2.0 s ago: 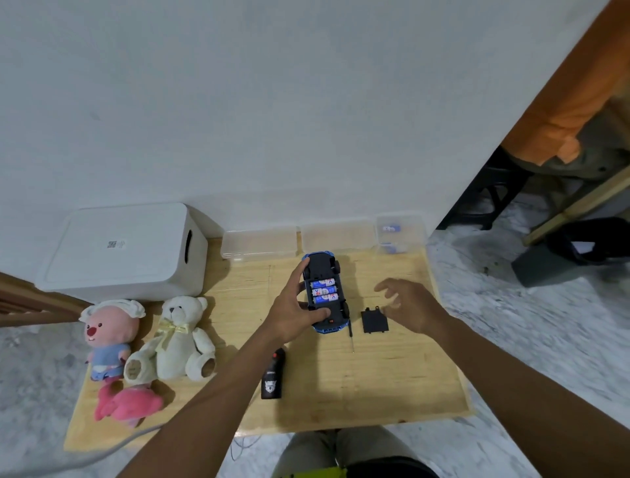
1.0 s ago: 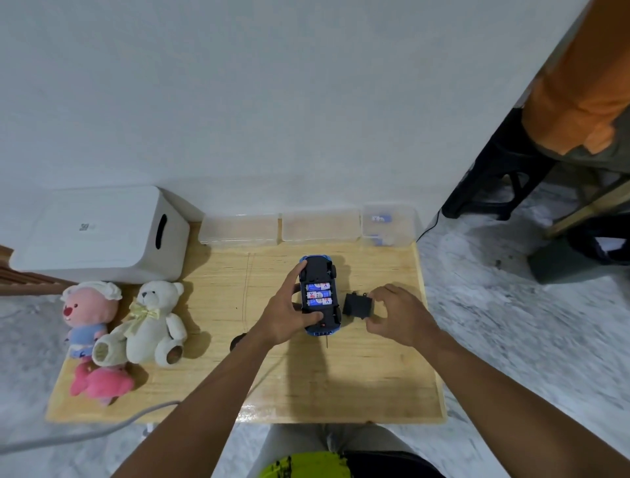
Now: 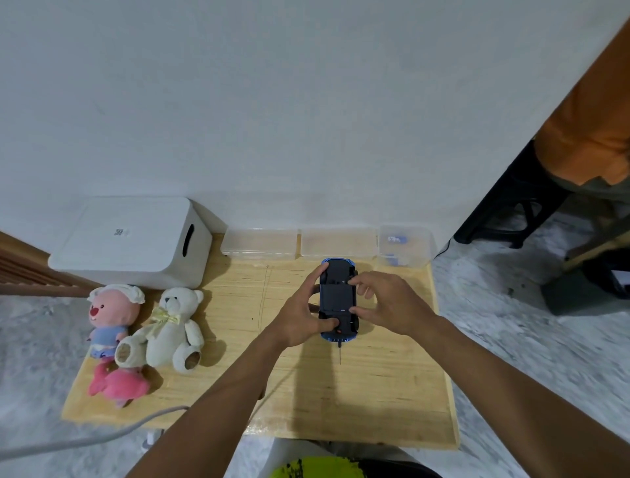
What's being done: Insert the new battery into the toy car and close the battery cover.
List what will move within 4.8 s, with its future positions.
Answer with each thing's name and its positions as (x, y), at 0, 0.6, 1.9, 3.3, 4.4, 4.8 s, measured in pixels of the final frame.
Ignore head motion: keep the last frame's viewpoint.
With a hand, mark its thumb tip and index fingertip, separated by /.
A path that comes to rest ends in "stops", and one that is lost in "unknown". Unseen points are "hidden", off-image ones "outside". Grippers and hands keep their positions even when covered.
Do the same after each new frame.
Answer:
blue toy car: (338, 300) (337, 297) (332, 292) (316, 298) (291, 288) (290, 287)
black battery cover: (337, 298) (335, 295) (331, 291) (316, 296) (290, 286) (289, 284)
small black screwdriver: (340, 349) (340, 349) (340, 349) (340, 349) (286, 256) (283, 254)
left hand: (338, 322)/(329, 263) (336, 319)/(325, 260) (331, 316)/(319, 255) (314, 313)/(306, 260) (288, 301)/(283, 250) (287, 298)/(281, 246)
right hand: (352, 310)/(350, 283) (341, 299)/(350, 285) (336, 290)/(339, 276) (320, 291)/(315, 270) (310, 243)/(306, 237) (305, 248)/(300, 241)

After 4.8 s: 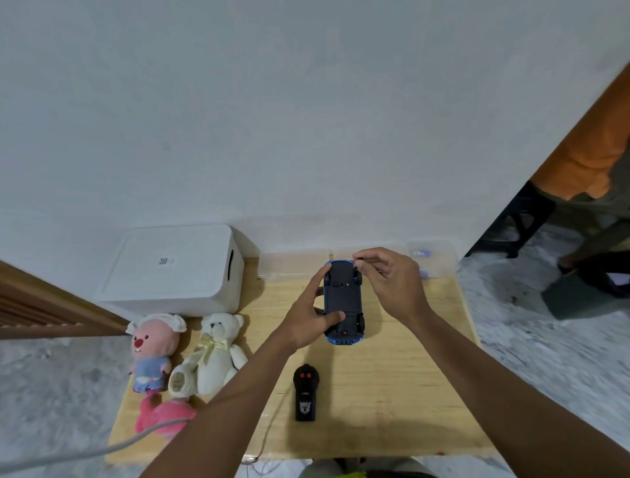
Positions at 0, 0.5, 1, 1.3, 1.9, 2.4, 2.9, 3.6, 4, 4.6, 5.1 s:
small black screwdriver: (354, 268) (354, 269) (354, 266) (353, 265) (351, 263) (354, 266) (351, 266) (353, 263) (345, 267) (333, 264) (334, 262)
right hand: (360, 263)/(355, 258) (359, 263)/(354, 258) (359, 263)/(353, 258) (355, 262)/(346, 254) (353, 260)/(346, 250) (359, 258)/(350, 254) (355, 260)/(347, 253) (360, 257)/(350, 249) (348, 259)/(346, 254) (338, 260)/(334, 252) (341, 258)/(332, 249)

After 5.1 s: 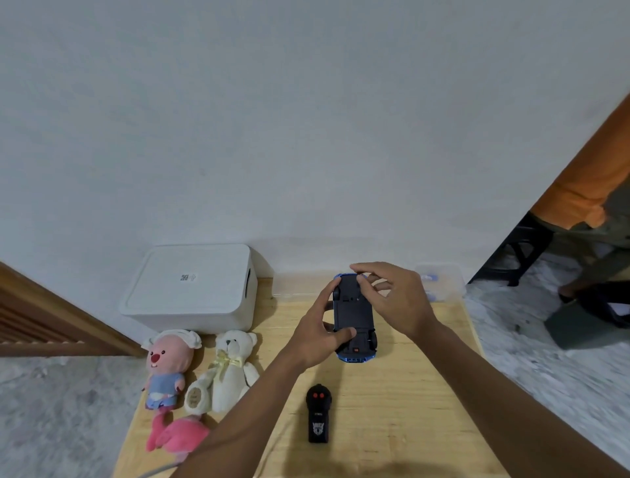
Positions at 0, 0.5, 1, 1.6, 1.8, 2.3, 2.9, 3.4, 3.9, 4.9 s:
right hand: (359, 277)/(352, 269) (363, 277)/(356, 268) (368, 278)/(358, 270) (360, 280)/(360, 278) (359, 283)/(356, 279) (362, 284)/(360, 280) (369, 282)/(363, 274) (360, 280)/(360, 276) (360, 276)/(365, 274) (353, 274)/(354, 270)

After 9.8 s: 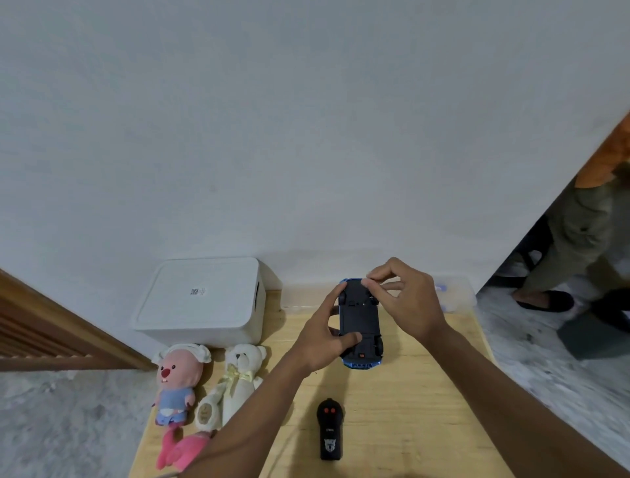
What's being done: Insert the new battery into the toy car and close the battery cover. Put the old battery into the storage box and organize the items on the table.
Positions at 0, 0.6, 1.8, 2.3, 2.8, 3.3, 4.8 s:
blue toy car: (360, 323) (362, 324) (358, 317) (352, 309) (356, 317) (365, 334) (382, 374)
black battery cover: (360, 319) (362, 321) (357, 312) (361, 304) hidden hidden hidden
left hand: (359, 335)/(347, 282) (361, 335)/(348, 283) (353, 323)/(342, 277) (335, 301)/(336, 272) (340, 302)/(347, 281) (352, 315)/(353, 300) (327, 318)/(323, 312)
right hand: (365, 280)/(372, 279) (364, 283)/(374, 282) (360, 316)/(358, 287) (357, 313)/(354, 284) (356, 311)/(355, 280) (372, 325)/(371, 304) (380, 336)/(376, 321)

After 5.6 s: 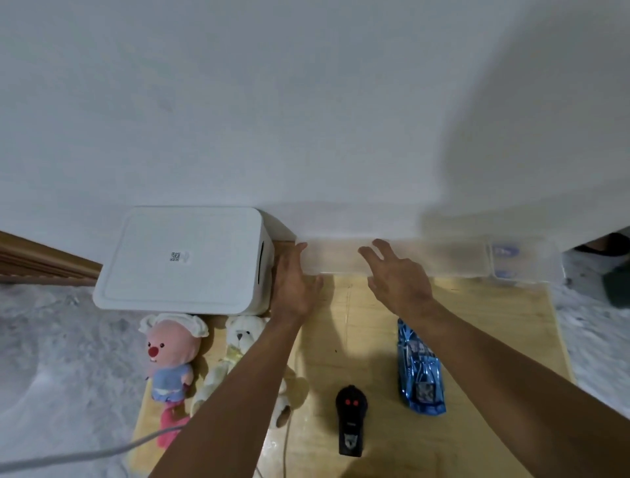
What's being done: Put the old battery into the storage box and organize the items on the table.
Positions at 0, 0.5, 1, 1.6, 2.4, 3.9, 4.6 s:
small black screwdriver: hidden hidden hidden hidden (354, 254) (342, 248) (342, 248)
left hand: (320, 276)/(303, 245) (324, 270)/(297, 235) (331, 264)/(287, 223) (330, 264)/(294, 220) (324, 271)/(297, 219) (328, 267)/(295, 223) (309, 269)/(309, 256)
right hand: (375, 275)/(365, 247) (372, 274)/(367, 250) (371, 250)/(369, 245) (372, 272)/(372, 228) (353, 256)/(345, 251) (371, 250)/(372, 229) (368, 279)/(360, 269)

